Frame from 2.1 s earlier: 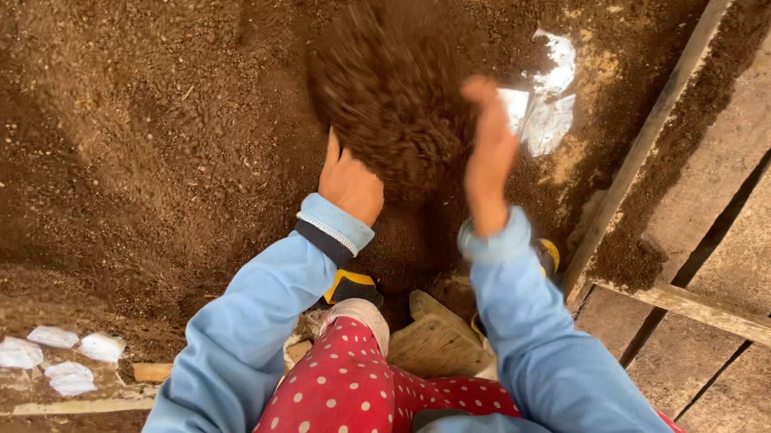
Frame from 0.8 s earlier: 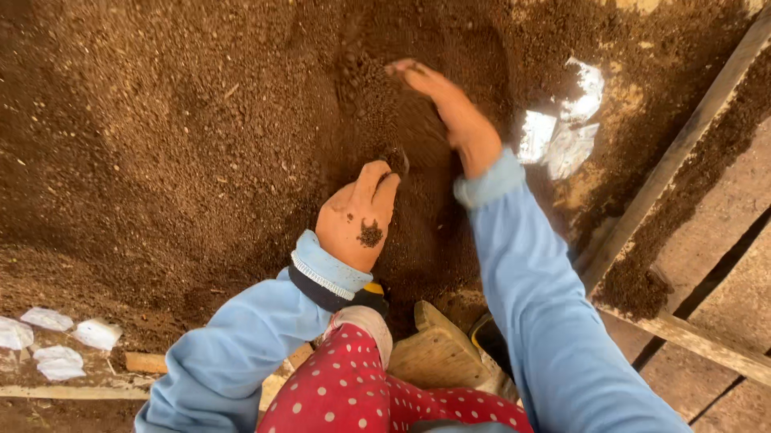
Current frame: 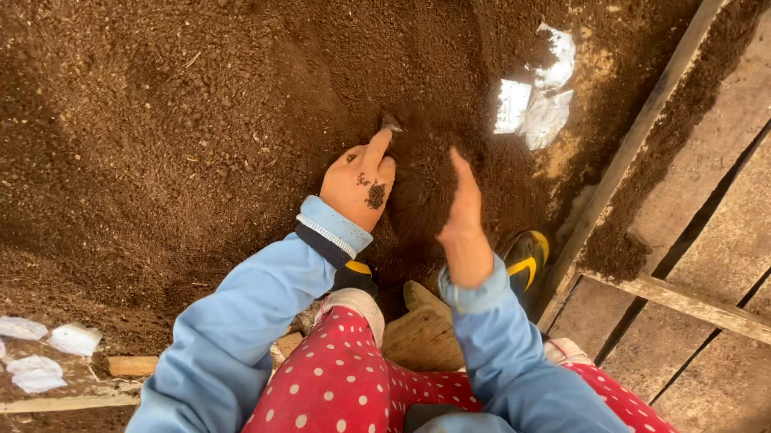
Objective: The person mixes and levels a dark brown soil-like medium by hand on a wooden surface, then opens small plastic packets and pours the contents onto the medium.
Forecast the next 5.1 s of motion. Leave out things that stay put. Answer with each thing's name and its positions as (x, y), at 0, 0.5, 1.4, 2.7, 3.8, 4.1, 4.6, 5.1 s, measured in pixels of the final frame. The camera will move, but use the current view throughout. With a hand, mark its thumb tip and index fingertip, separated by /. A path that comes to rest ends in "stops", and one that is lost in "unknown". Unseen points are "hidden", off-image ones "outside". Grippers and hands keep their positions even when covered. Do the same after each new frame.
small clear plastic bag: (392, 126) (408, 142) (501, 193) hidden hidden hidden hidden hidden
small stack of plastic bags: (512, 106) (512, 106) (512, 106) (496, 163) (520, 116) stops
small clear plastic bag: hidden hidden hidden hidden (490, 118) (438, 182) (394, 133) (389, 134)
small clear plastic bag: hidden hidden hidden hidden (453, 152) outside stops
left hand: (393, 167)/(394, 137) (396, 160)/(394, 152) (467, 157)/(466, 134) (508, 151)/(504, 144) (439, 145)/(439, 145) (436, 194)/(433, 196) (401, 152)/(391, 148) (391, 142)/(394, 145)
right hand: (455, 144)/(438, 143) (428, 145)/(431, 134) (505, 212)/(524, 165) (521, 161)/(521, 147) (498, 141)/(502, 121) (436, 158)/(434, 153) (470, 107)/(468, 100) (450, 39)/(433, 35)

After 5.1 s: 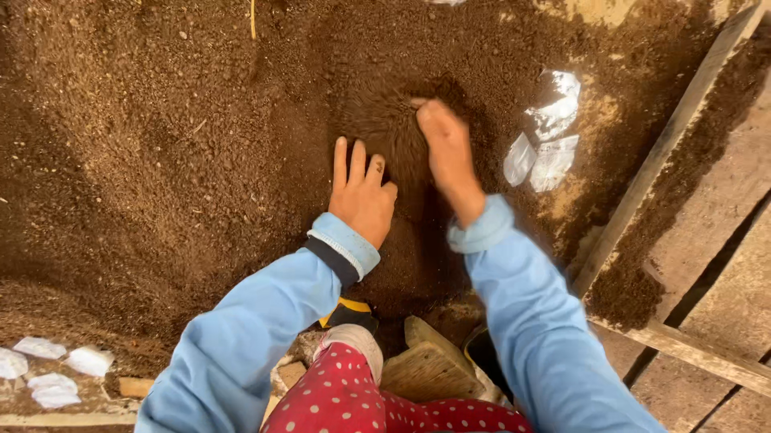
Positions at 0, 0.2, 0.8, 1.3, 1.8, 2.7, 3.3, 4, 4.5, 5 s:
small clear plastic bag: (384, 181) (382, 182) (362, 178) hidden hidden (402, 218) (697, 261) hidden hidden hidden
small clear plastic bag: (446, 2) (446, 2) (446, 2) (446, 2) (446, 2) (446, 2) (446, 2) (446, 2) (445, 233) (418, 210)
left hand: (384, 191)/(388, 192) (379, 186)/(378, 183) (363, 197)/(359, 190) (389, 205)/(395, 178) (351, 180)/(370, 175) (386, 167)/(407, 164) (478, 216)/(484, 191) (392, 224)/(416, 204) (455, 232)/(464, 210) (411, 224)/(412, 216)
right hand: (440, 98)/(424, 93) (457, 93)/(436, 89) (387, 87)/(389, 67) (403, 177)/(407, 143) (398, 187)/(400, 158) (402, 220)/(407, 204) (695, 272)/(697, 250) outside/(479, 3) (453, 206)/(458, 177) (476, 244)/(497, 228)

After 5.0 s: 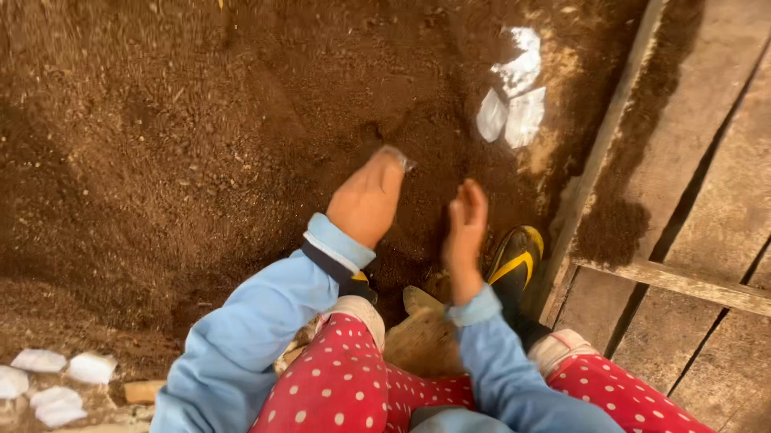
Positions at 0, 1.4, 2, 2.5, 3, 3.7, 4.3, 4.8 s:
small clear plastic bag: (396, 159) hidden (360, 137) (374, 150) (381, 148) (399, 168) (647, 184) hidden
left hand: (393, 179)/(393, 172) (334, 143)/(351, 124) (359, 172)/(359, 134) (373, 177)/(365, 180) (373, 175)/(371, 176) (370, 130)/(395, 132) (468, 167)/(478, 165) (440, 170)/(454, 159)
right hand: (457, 193)/(475, 177) (375, 107)/(334, 79) (374, 143)/(380, 115) (426, 145)/(407, 151) (396, 167)/(402, 142) (405, 183)/(397, 155) (665, 192)/(657, 171) (540, 137)/(543, 132)

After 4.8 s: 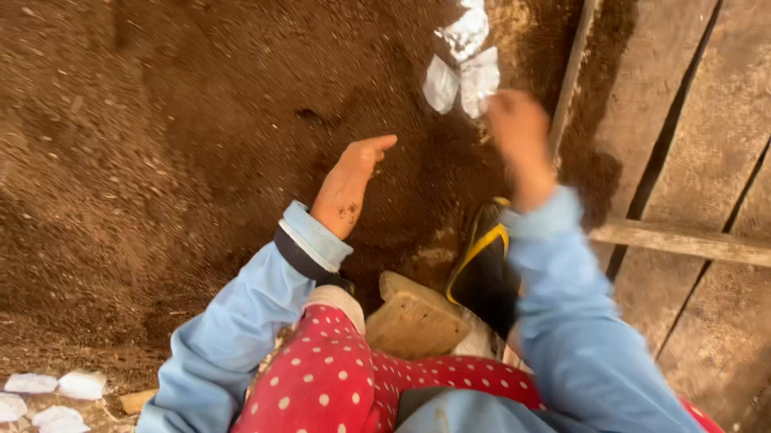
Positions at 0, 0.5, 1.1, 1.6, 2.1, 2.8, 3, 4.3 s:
small stack of plastic bags: (441, 84) (393, 134) (382, 144) (485, 79) (487, 89) stops
small clear plastic bag: hidden hidden hidden (350, 162) (347, 157) (344, 165) (330, 164) hidden
left hand: (370, 155)/(392, 140) (367, 127)/(354, 124) (338, 121)/(341, 122) (331, 145)/(335, 147) (336, 146)/(320, 143) (323, 156)/(328, 160) (317, 149)/(325, 134) (295, 150)/(297, 153)
right hand: (494, 105)/(500, 99) (374, 143)/(371, 132) (370, 119)/(371, 102) (430, 101)/(426, 89) (349, 144)/(346, 137) (357, 144)/(354, 127) (343, 158)/(334, 149) outside

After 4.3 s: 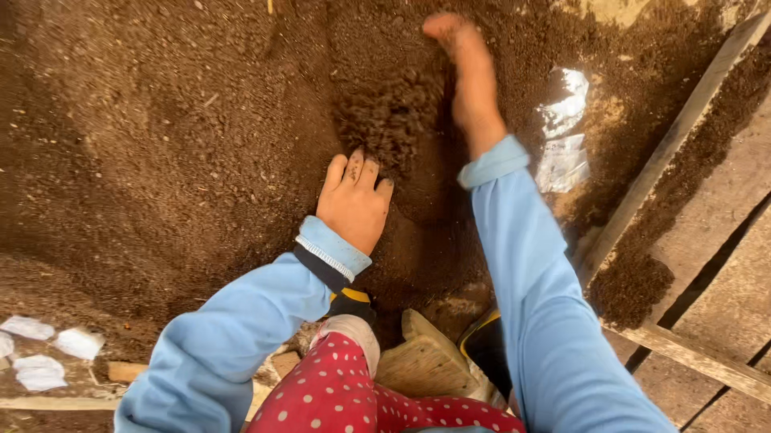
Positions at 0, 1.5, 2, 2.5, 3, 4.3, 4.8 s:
small clear plastic bag: hidden (391, 163) (403, 162) (403, 175) (480, 218) hidden hidden
small clear plastic bag: (513, 169) (513, 169) (513, 169) (513, 169) (513, 169) (481, 203) (451, 203)
left hand: (384, 183)/(382, 184) (390, 197)/(393, 163) (402, 201)/(401, 179) (395, 187)/(385, 181) (466, 185)/(456, 161) (486, 222)/(494, 166) (441, 202)/(438, 189)
right hand: (469, 29)/(443, 20) (444, 172)/(425, 170) (423, 201)/(438, 177) (408, 183)/(410, 157) (476, 232)/(513, 179) (476, 208)/(488, 192) (441, 196)/(434, 190)

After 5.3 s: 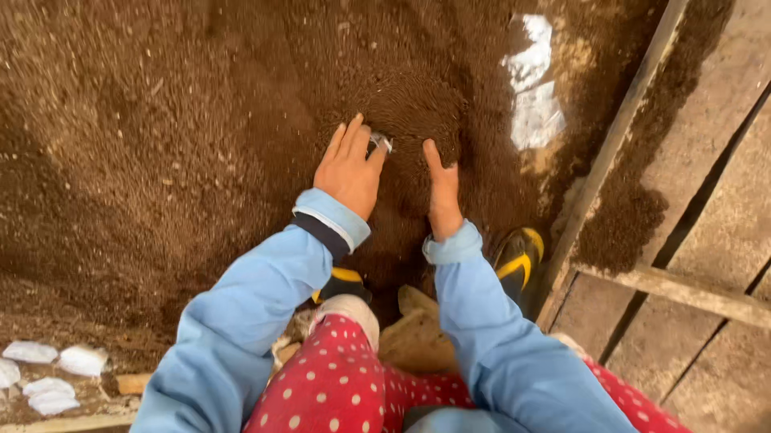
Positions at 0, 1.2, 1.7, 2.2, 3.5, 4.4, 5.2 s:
small clear plastic bag: (379, 143) (366, 134) (354, 129) (382, 138) (380, 144) (648, 179) hidden
left hand: (379, 160)/(380, 146) (340, 133)/(342, 136) (347, 160)/(346, 132) (368, 171)/(370, 162) (370, 143)/(363, 130) (476, 167)/(471, 153) (494, 188)/(501, 141)
right hand: (430, 148)/(449, 140) (360, 89)/(334, 52) (420, 169)/(415, 145) (436, 142)/(441, 135) (381, 152)/(377, 131) (668, 184)/(667, 167) (498, 163)/(513, 150)

